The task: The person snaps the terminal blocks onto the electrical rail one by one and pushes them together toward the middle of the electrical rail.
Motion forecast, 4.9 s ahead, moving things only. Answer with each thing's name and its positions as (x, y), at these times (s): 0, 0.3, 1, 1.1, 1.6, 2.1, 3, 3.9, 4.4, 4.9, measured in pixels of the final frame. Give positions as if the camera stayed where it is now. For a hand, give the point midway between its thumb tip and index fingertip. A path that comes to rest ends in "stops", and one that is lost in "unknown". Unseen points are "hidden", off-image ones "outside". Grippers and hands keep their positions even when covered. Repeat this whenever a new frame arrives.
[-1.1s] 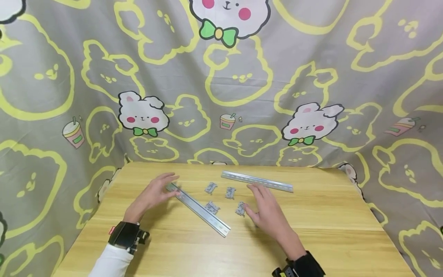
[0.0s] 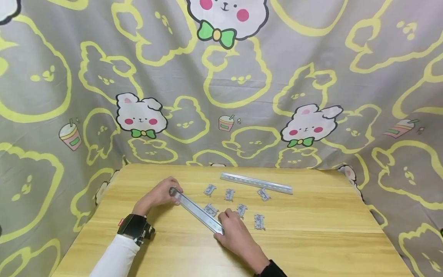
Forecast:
silver metal rail: (198, 212) (198, 216) (211, 228) (213, 230) (223, 233) (229, 227) (230, 220) stops
gray terminal block: (260, 222) (260, 222) (260, 222) (260, 222) (260, 222) (260, 222) (260, 222) (254, 206) (253, 204) (261, 206)
left hand: (179, 200) (178, 205) (184, 222) (185, 225) (194, 233) (200, 230) (201, 221) stops
right hand: (216, 230) (220, 232) (238, 242) (241, 242) (254, 240) (260, 231) (259, 223) (256, 209) (254, 208) (264, 207)

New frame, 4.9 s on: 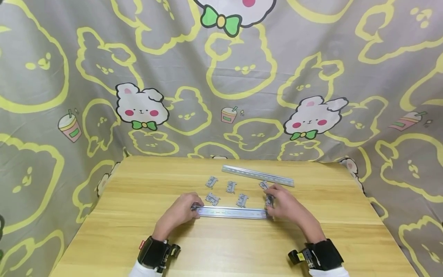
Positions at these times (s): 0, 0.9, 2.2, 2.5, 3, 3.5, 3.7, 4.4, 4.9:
gray terminal block: (270, 201) (274, 210) (259, 210) (254, 211) (244, 211) (236, 210) (233, 210) (226, 211) (225, 211)
right hand: (267, 200) (276, 212) (261, 213) (255, 213) (245, 212) (236, 211) (234, 211) (226, 211) (227, 207)

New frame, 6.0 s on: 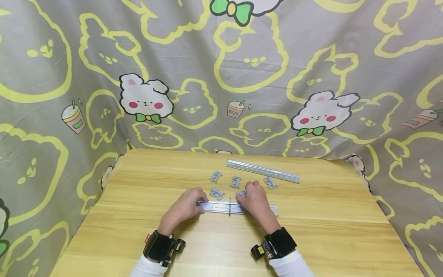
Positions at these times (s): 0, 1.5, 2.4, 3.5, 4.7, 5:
gray terminal block: (242, 194) (282, 207) (280, 210) (274, 209) (249, 208) (246, 207)
right hand: (242, 196) (283, 205) (281, 212) (275, 211) (250, 210) (245, 210)

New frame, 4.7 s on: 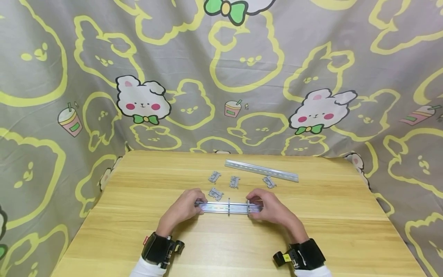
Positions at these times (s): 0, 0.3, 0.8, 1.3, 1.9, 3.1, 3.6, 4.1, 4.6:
gray terminal block: (248, 208) (244, 207) (238, 207) (234, 207) stops
gray terminal block: (269, 182) (269, 182) (269, 182) (269, 182) (269, 182) (268, 183) (269, 185) (274, 190) (278, 202)
right hand: (249, 210) (244, 209) (238, 209) (234, 209) (233, 208) (269, 185) (268, 187) (274, 191) (279, 202)

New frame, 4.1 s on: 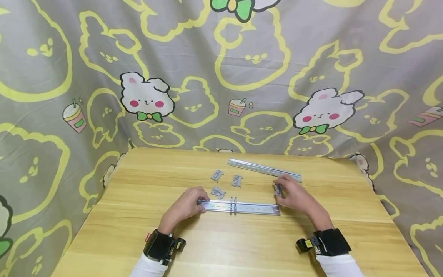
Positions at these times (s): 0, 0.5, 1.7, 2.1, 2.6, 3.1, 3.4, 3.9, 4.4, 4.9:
gray terminal block: (278, 190) (281, 202) (273, 208) (265, 207) (253, 206) (245, 206) (242, 206) (240, 206) stops
right hand: (277, 191) (282, 202) (275, 210) (266, 210) (254, 209) (246, 208) (243, 208) (241, 208) stops

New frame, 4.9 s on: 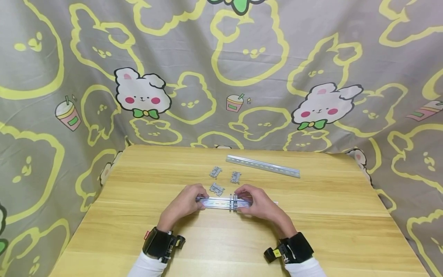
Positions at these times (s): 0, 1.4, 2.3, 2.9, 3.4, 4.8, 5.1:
left hand: (206, 206) (206, 205) (207, 205) (208, 198) (209, 197) (238, 159) (239, 162)
right hand: (236, 204) (228, 205) (231, 205) (232, 197) (232, 197) (283, 168) (286, 172)

